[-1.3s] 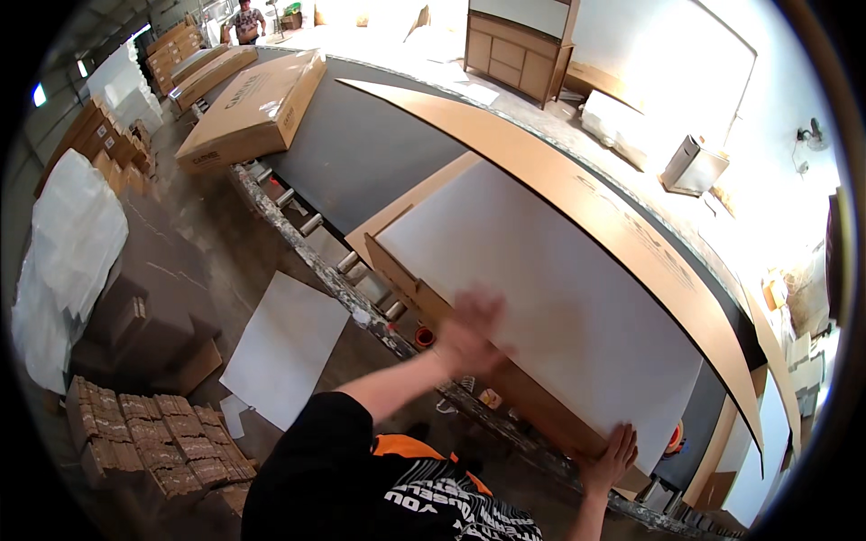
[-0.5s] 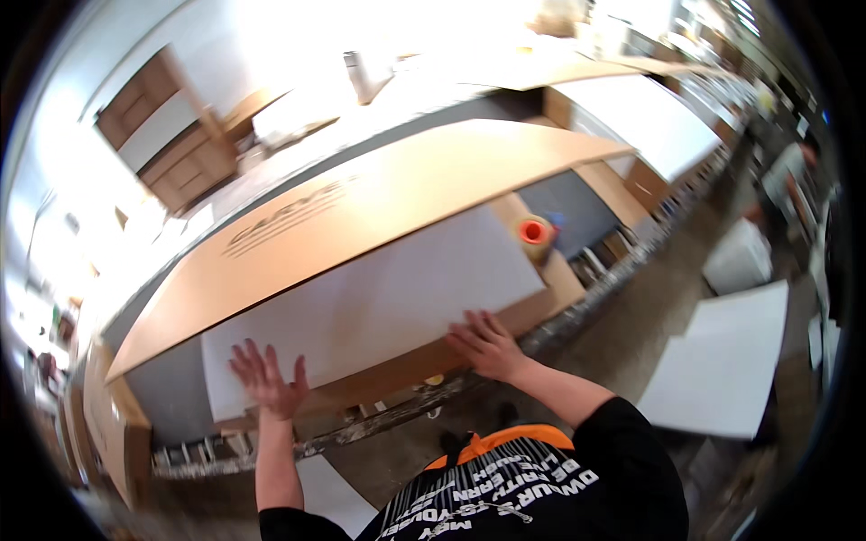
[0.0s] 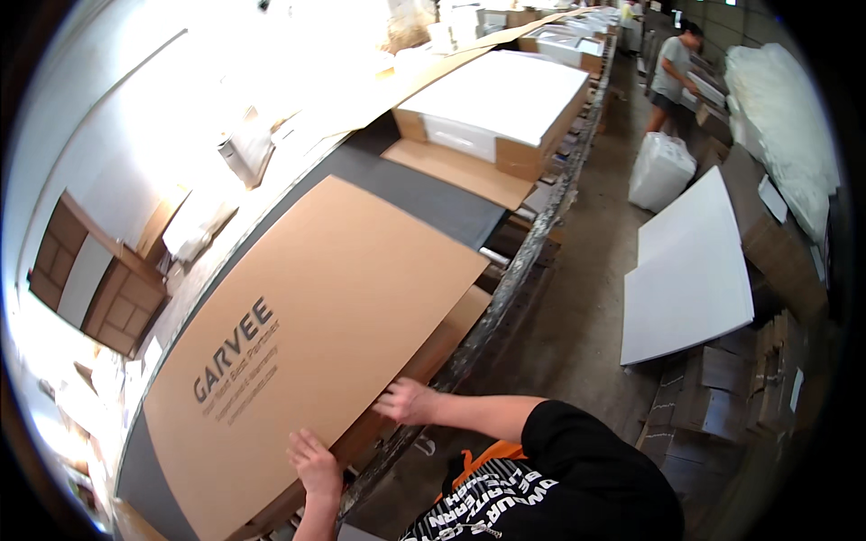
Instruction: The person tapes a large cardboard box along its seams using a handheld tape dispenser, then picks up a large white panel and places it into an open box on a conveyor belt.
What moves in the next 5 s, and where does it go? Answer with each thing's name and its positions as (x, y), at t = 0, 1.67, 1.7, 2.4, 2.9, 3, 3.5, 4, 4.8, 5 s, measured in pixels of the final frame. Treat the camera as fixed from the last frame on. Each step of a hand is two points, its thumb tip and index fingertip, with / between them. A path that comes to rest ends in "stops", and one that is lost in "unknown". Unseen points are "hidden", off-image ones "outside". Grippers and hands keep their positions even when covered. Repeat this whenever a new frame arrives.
large GARVEE cardboard box: (304, 338) (331, 367) (335, 365) (298, 362) (282, 358) (283, 359) (288, 363) (288, 371) (281, 377) (276, 382)
blue and orange tape dispenser: (420, 258) (420, 258) (420, 258) (420, 258) (419, 267) (421, 264) (529, 315) (379, 368) (467, 445) (401, 456)
left hand: (337, 470)/(298, 434) (244, 255)/(240, 255) (245, 254)/(241, 255) (364, 434)/(346, 374) (374, 435)/(345, 386) (376, 434)/(347, 389) (383, 421)/(354, 374) (381, 412)/(363, 369) (341, 456)/(307, 418) (322, 473)/(290, 444)
right hand: (387, 416)/(372, 405) (393, 390)/(393, 380) (394, 391)/(395, 381) (380, 388)/(381, 383) (417, 290)/(425, 289) (417, 293)/(423, 290) (546, 316)/(547, 290) (376, 342)/(381, 331) (471, 433)/(468, 416) (424, 432)/(405, 410)

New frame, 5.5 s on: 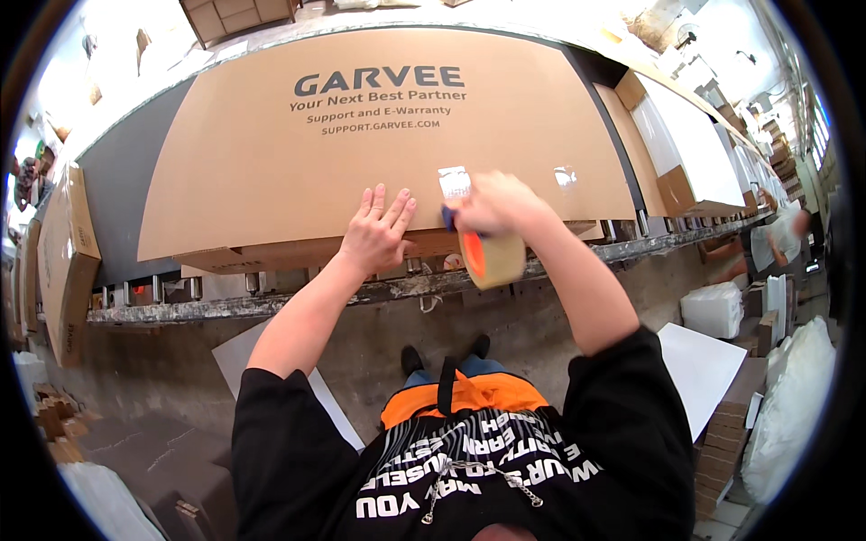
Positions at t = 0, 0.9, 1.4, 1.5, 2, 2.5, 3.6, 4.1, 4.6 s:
large GARVEE cardboard box: (388, 138) (367, 143) (367, 143) (367, 143) (363, 142) (372, 149) (348, 182) (347, 179) (338, 159)
blue and orange tape dispenser: (484, 246) (488, 156) (470, 157) stops
left hand: (406, 245)/(411, 201) (405, 246)/(411, 199) (368, 257)/(357, 232) (271, 261)/(262, 257) (208, 249)/(190, 229) (222, 241)/(209, 231) (197, 272)/(199, 269) (200, 296)/(205, 293) (204, 297)/(192, 286)
right hand: (465, 225)/(478, 216) (502, 157)/(498, 140) (518, 212)/(533, 191) (485, 262)/(512, 231) (240, 299)/(227, 269) (227, 304)/(216, 273) (276, 57)/(294, 47) (278, 60)/(293, 58) (245, 224)/(265, 193)

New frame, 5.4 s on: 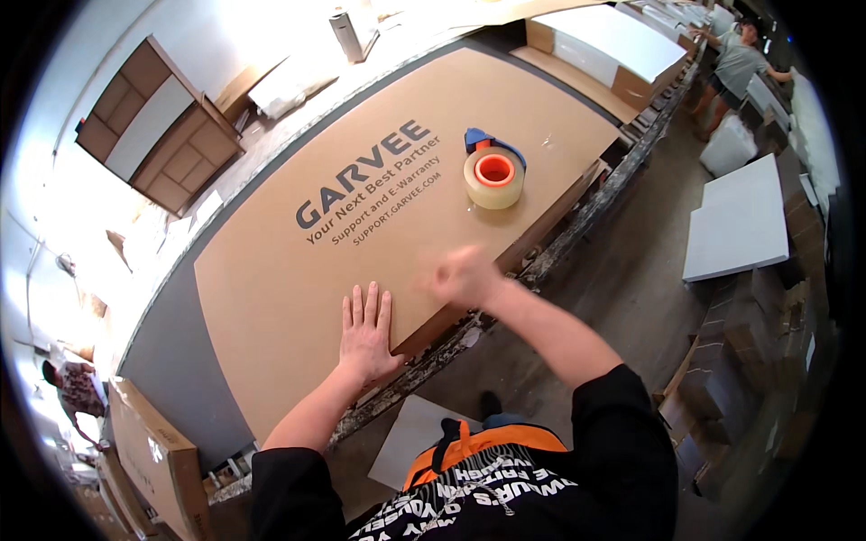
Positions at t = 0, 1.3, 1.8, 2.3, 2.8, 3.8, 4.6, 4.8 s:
large GARVEE cardboard box: (392, 223) (381, 237) (372, 230) (377, 237) (363, 246) (367, 245) (372, 233) (368, 228)
blue and orange tape dispenser: (494, 172) (487, 343) (484, 357) (292, 372) (414, 460) (367, 442) (484, 405) (518, 371)
left hand: (405, 355)/(385, 293) (403, 354)/(394, 306) (389, 365)/(371, 317) (337, 403)/(298, 368) (325, 408)/(296, 373) (316, 408)/(292, 380) (415, 364)/(377, 308) (425, 299)/(379, 262)
right hand: (442, 281)/(441, 269) (477, 345)/(482, 329) (477, 374)/(481, 357) (294, 377)/(285, 347) (414, 459)/(406, 434) (350, 434)/(364, 418) (483, 417)/(475, 392) (522, 383)/(508, 354)

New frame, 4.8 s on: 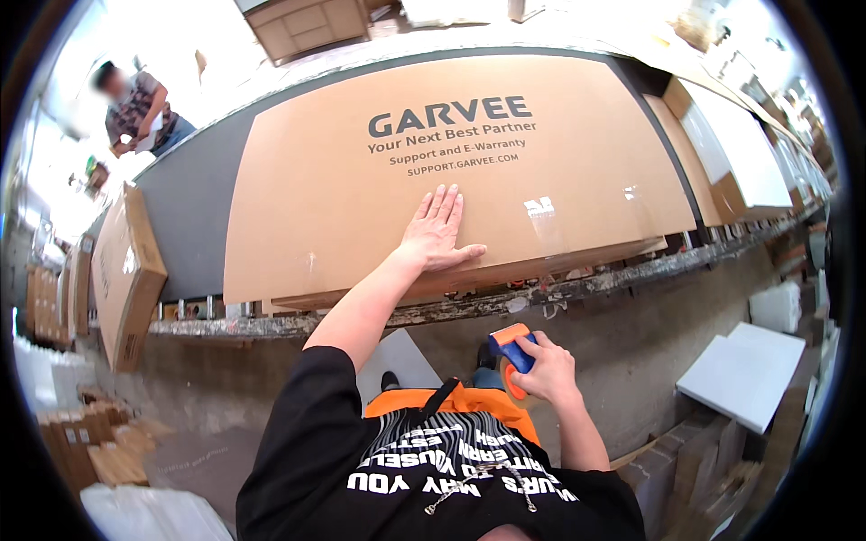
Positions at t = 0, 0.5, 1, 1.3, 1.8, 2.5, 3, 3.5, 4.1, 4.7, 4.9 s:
large GARVEE cardboard box: (453, 162) (445, 172) (445, 172) (445, 172) (445, 172) (445, 172) (445, 172) (445, 172) (432, 170) (420, 181) (422, 185)
blue and orange tape dispenser: (517, 358) (537, 313) (468, 313) (505, 287) (475, 279) (466, 286) (663, 242) (636, 260) (652, 314) (644, 235) (652, 231)
left hand: (477, 249)/(454, 194) (478, 259)/(477, 251) (375, 289)/(383, 291) (256, 311)/(256, 310) (267, 292)/(258, 291) (355, 277)/(347, 255) (425, 263)/(402, 233) (619, 243)/(615, 202) (606, 256)/(613, 199) (346, 312)/(320, 257) (347, 308)/(319, 253)
right hand: (514, 371)/(517, 339) (569, 336)/(564, 300) (491, 343)/(448, 321) (520, 311)/(477, 293) (487, 302)/(450, 278) (459, 319)/(447, 294) (670, 259)/(660, 243) (650, 255)/(647, 239) (673, 320)/(657, 288) (661, 235)/(650, 228) (668, 232)/(655, 227)

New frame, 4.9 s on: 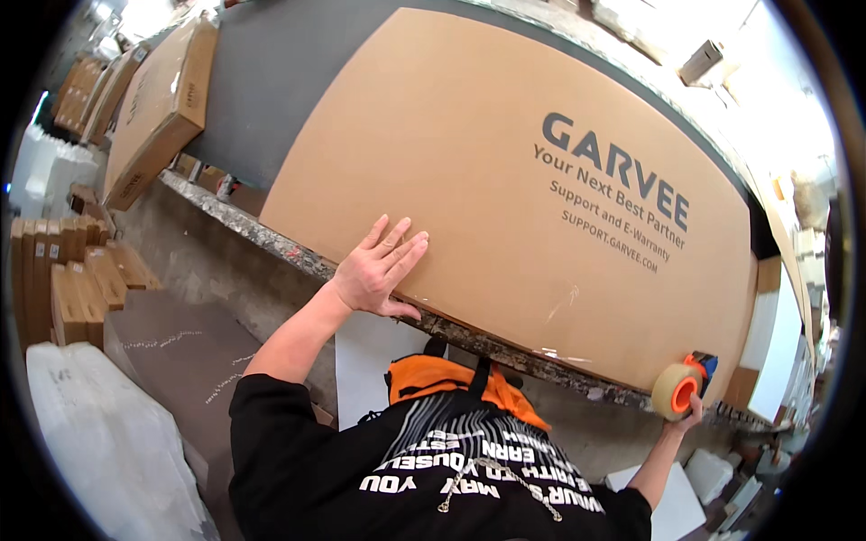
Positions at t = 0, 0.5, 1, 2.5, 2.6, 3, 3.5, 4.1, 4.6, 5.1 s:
large GARVEE cardboard box: (541, 210) (554, 198) (549, 185) (523, 159) (519, 156) (491, 138) (482, 153) (505, 214) (465, 234) (472, 236)
blue and orange tape dispenser: (683, 384) (678, 370) (676, 364) (560, 194) stops
left hand: (418, 317)/(423, 246) (439, 219)/(429, 168) (340, 240)/(303, 246) (582, 280)/(571, 241) (582, 282)/(572, 243) (579, 277)/(573, 239) (508, 305)/(510, 279) (490, 470)/(476, 431) (461, 453)/(471, 441) (548, 438)/(569, 399)
right hand: (693, 397)/(688, 385) (690, 382)/(687, 369) (688, 380)/(685, 367) (703, 202)/(711, 198) (703, 197)/(711, 192) (705, 170)/(705, 172) (706, 251)/(707, 250) (667, 367)/(682, 361) (627, 405)/(648, 397) (635, 406)/(624, 403)

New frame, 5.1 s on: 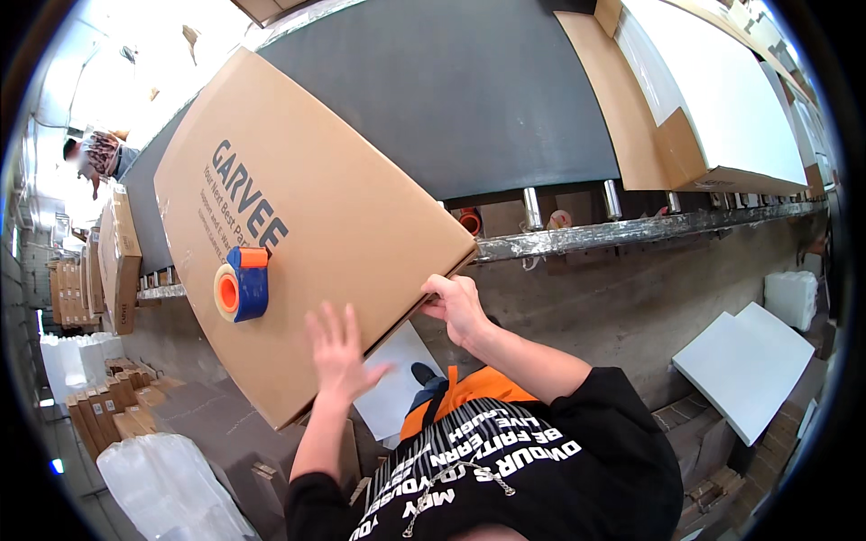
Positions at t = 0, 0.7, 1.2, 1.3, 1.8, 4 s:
large GARVEE cardboard box: (277, 223) (269, 227) (260, 227) (261, 223) (251, 226) (263, 264)
blue and orange tape dispenser: (241, 287) (241, 287) (238, 288) (223, 296) (139, 405) (139, 405)
left hand: (383, 357)/(343, 306) (414, 310)/(384, 258) (423, 277)/(399, 244) (425, 269)/(404, 237) (426, 298)/(403, 247) (432, 311)/(410, 278)
right hand: (426, 284)/(419, 287) (495, 228)/(493, 229) (239, 275)/(283, 233) (216, 289)/(239, 247) outside (225, 301)/(251, 266)

